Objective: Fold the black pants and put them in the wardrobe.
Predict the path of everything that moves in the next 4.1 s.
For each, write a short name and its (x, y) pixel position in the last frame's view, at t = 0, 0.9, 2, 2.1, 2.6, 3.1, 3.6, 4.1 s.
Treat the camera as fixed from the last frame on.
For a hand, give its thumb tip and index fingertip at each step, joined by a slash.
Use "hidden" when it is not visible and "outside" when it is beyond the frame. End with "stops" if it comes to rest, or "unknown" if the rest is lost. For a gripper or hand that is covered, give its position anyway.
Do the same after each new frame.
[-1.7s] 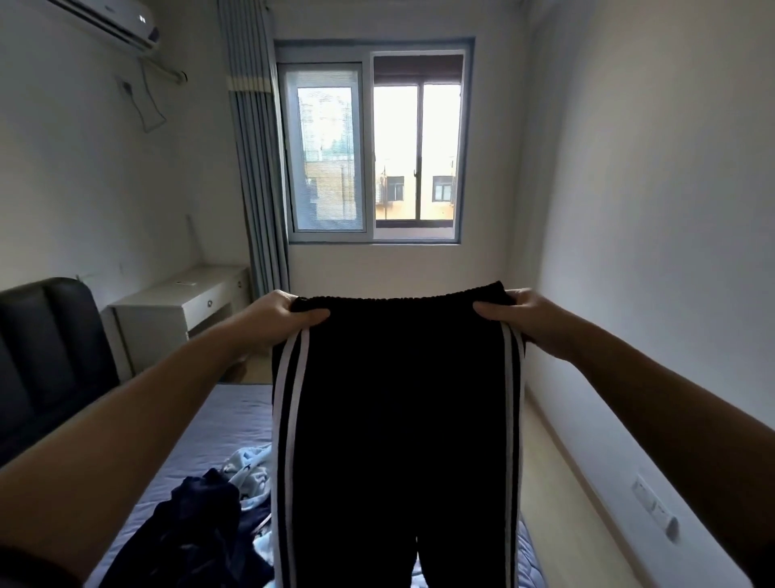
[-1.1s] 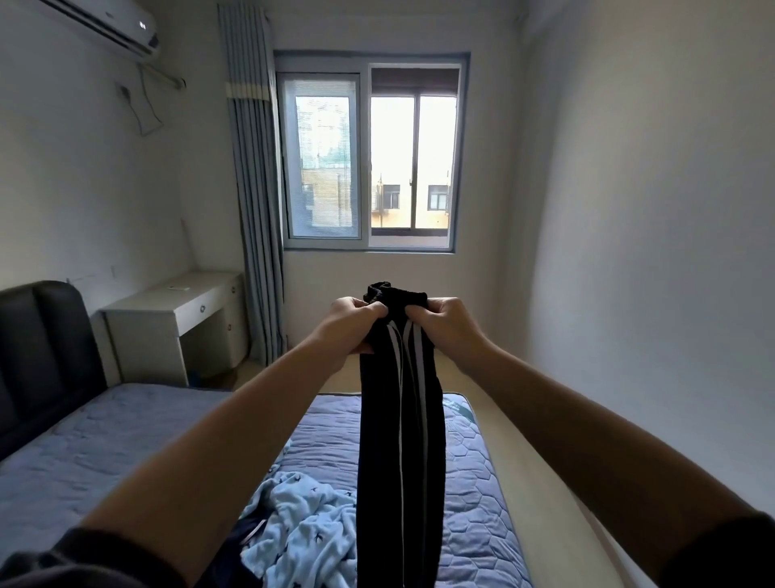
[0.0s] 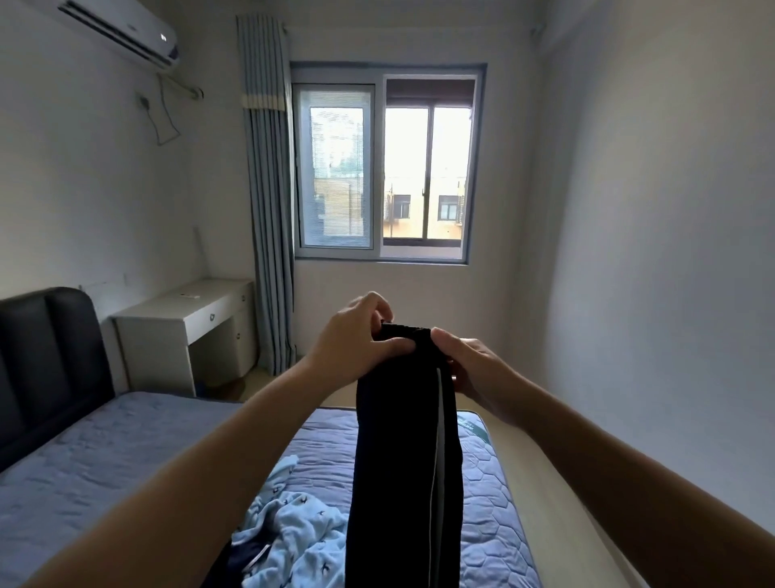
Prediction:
black pants with white side stripes: (406, 461) (406, 434) (503, 472) (510, 545) outside outside outside outside
left hand: (412, 343)/(394, 322) (391, 347)/(390, 339) (475, 441)/(459, 424) (475, 520)/(462, 497) outside outside (431, 583)/(425, 574) outside
right hand: (424, 331)/(405, 358) (449, 334)/(439, 324) (543, 448)/(542, 440) (551, 535)/(548, 522) outside outside outside outside

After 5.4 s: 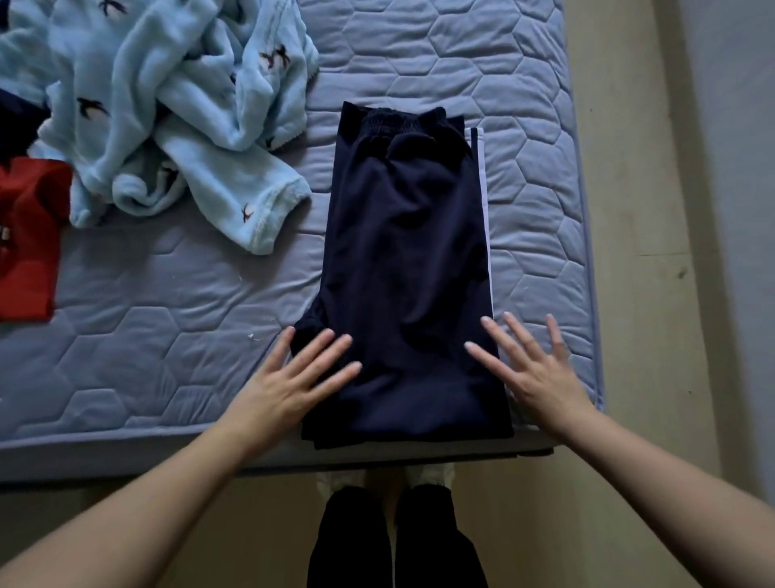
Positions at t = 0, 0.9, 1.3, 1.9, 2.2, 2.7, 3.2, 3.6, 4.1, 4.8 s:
black pants with white side stripes: (408, 279) (414, 172) (404, 180) (407, 177) hidden hidden hidden hidden hidden hidden
left hand: (303, 387)/(348, 354) (340, 156)/(337, 149) (356, 164)/(351, 181) (341, 153)/(334, 159) unknown
right hand: (516, 372)/(473, 337) (486, 185)/(490, 191) (463, 175)/(479, 183) (478, 160)/(462, 171) unknown

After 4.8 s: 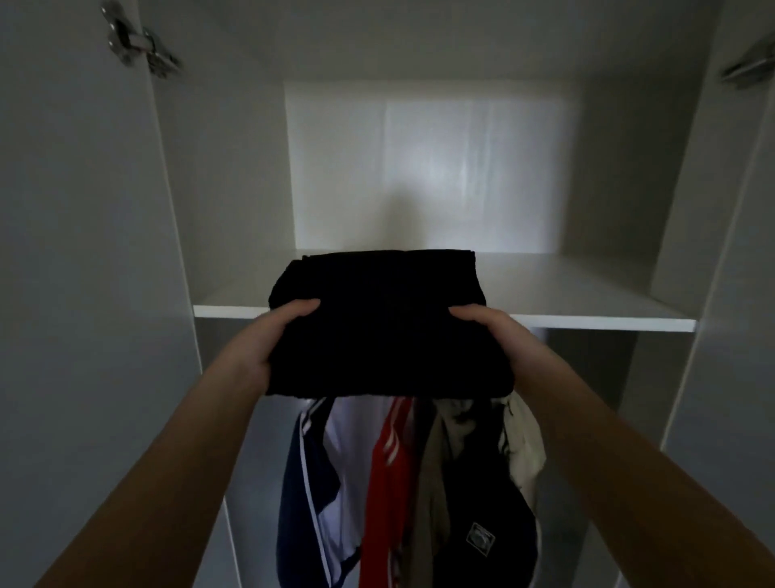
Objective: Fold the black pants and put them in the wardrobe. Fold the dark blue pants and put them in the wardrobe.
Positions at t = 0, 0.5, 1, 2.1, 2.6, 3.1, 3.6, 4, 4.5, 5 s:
black pants with white side stripes: (387, 325) (352, 280) (351, 283) (322, 248) (323, 245) (323, 243) (322, 247) (322, 247) hidden hidden
left hand: (326, 303)/(330, 320) (309, 267)/(270, 250) (308, 273)/(284, 266) (306, 255)/(308, 255) (308, 261)/(310, 256) (319, 263)/(310, 254) (338, 267)/(343, 250) (483, 408)/(503, 391) unknown
right hand: (450, 313)/(436, 321) (396, 274)/(399, 278) (391, 267)/(408, 249) (350, 256)/(347, 252) (352, 260)/(353, 264) (343, 264)/(348, 260) (361, 267)/(368, 245) (551, 448)/(551, 407) unknown

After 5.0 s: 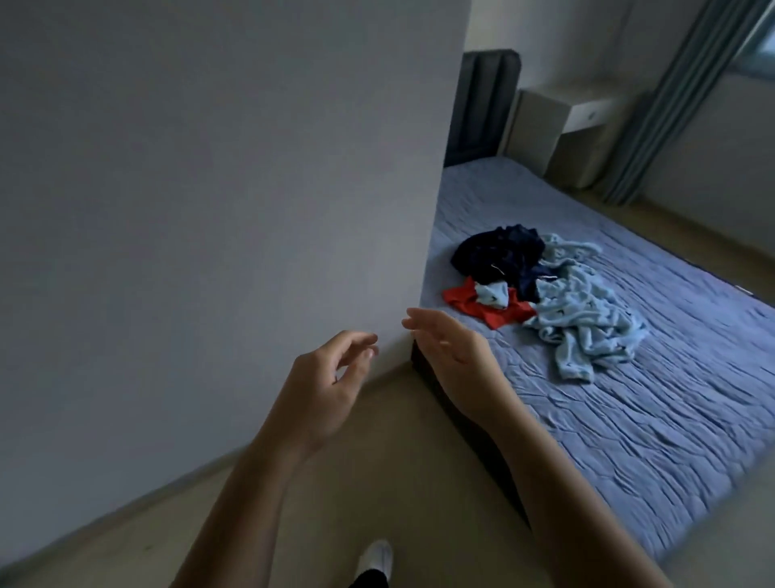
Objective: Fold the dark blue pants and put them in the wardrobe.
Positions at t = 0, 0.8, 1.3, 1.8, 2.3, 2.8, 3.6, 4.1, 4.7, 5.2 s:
dark blue pants with white side stripes: (541, 278) (541, 278) (541, 278) (541, 278) (519, 276) (551, 276) (549, 322) (535, 335) (526, 345) (534, 345)
left hand: (372, 351)/(384, 339) (532, 252)/(541, 251) (508, 268)/(511, 265) (486, 270)/(484, 263) (486, 275)/(490, 263) (544, 287)/(552, 283) (551, 337)/(548, 329) (522, 326)/(518, 329) (537, 309)/(541, 307) (515, 310)/(513, 310)
right hand: (419, 331)/(405, 311) (578, 251)/(572, 245) (546, 282)/(541, 282) (518, 291)/(528, 279) (521, 289)/(519, 292) (583, 280)/(582, 281) (591, 366)/(589, 360) (555, 312)/(563, 310) (551, 328)/(549, 331) (565, 333)/(566, 330)

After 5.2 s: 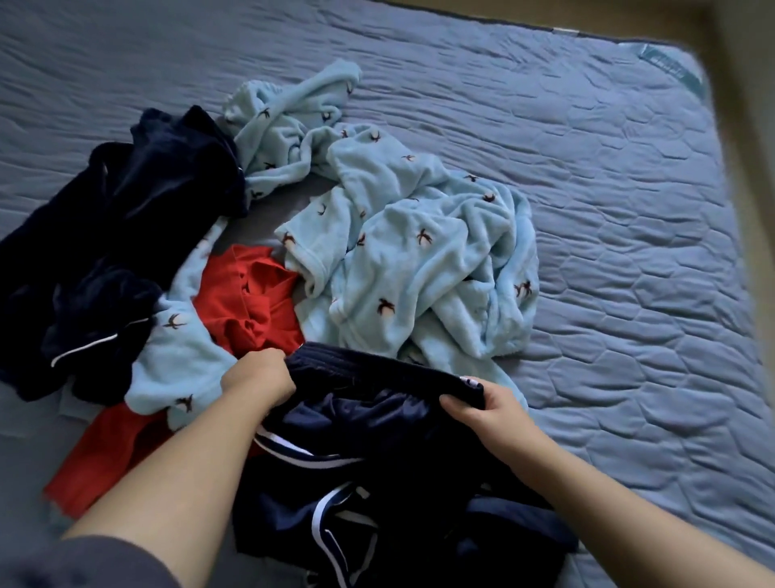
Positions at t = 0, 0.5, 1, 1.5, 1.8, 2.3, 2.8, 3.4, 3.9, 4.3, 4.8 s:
dark blue pants with white side stripes: (387, 461) (452, 411) outside hidden hidden hidden hidden hidden hidden hidden hidden
left hand: (285, 381)/(283, 371) (376, 369)/(391, 308) unknown
right hand: (439, 397)/(442, 407) (768, 419)/(771, 412) unknown

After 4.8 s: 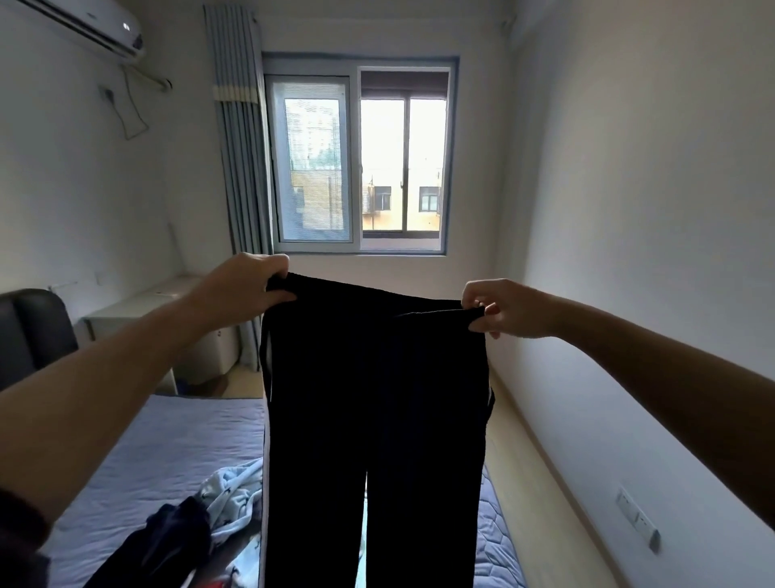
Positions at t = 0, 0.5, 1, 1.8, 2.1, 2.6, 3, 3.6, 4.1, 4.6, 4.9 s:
dark blue pants with white side stripes: (373, 439) (374, 437) (382, 433) (396, 443) (398, 459) (398, 474) (388, 475) (387, 464) (390, 450) (419, 430) (443, 370)
left hand: (291, 297)/(273, 285) (290, 303)/(277, 289) (308, 291)/(305, 299) (395, 307)/(401, 312) (403, 328)/(410, 338) (410, 349)/(417, 317) (423, 352)/(398, 338) (364, 362)/(336, 346) (368, 351)/(376, 343) (425, 307)/(420, 310) (432, 257)/(425, 262)
right hand: (471, 326)/(469, 320) (468, 325)/(459, 305) (460, 292)/(461, 296) (410, 314)/(405, 330) (414, 334)/(412, 352) (423, 346)/(405, 351) (415, 378)/(411, 360) (424, 356)/(421, 335) (436, 320)/(428, 303) (465, 310)/(469, 309) (473, 260)/(478, 255)

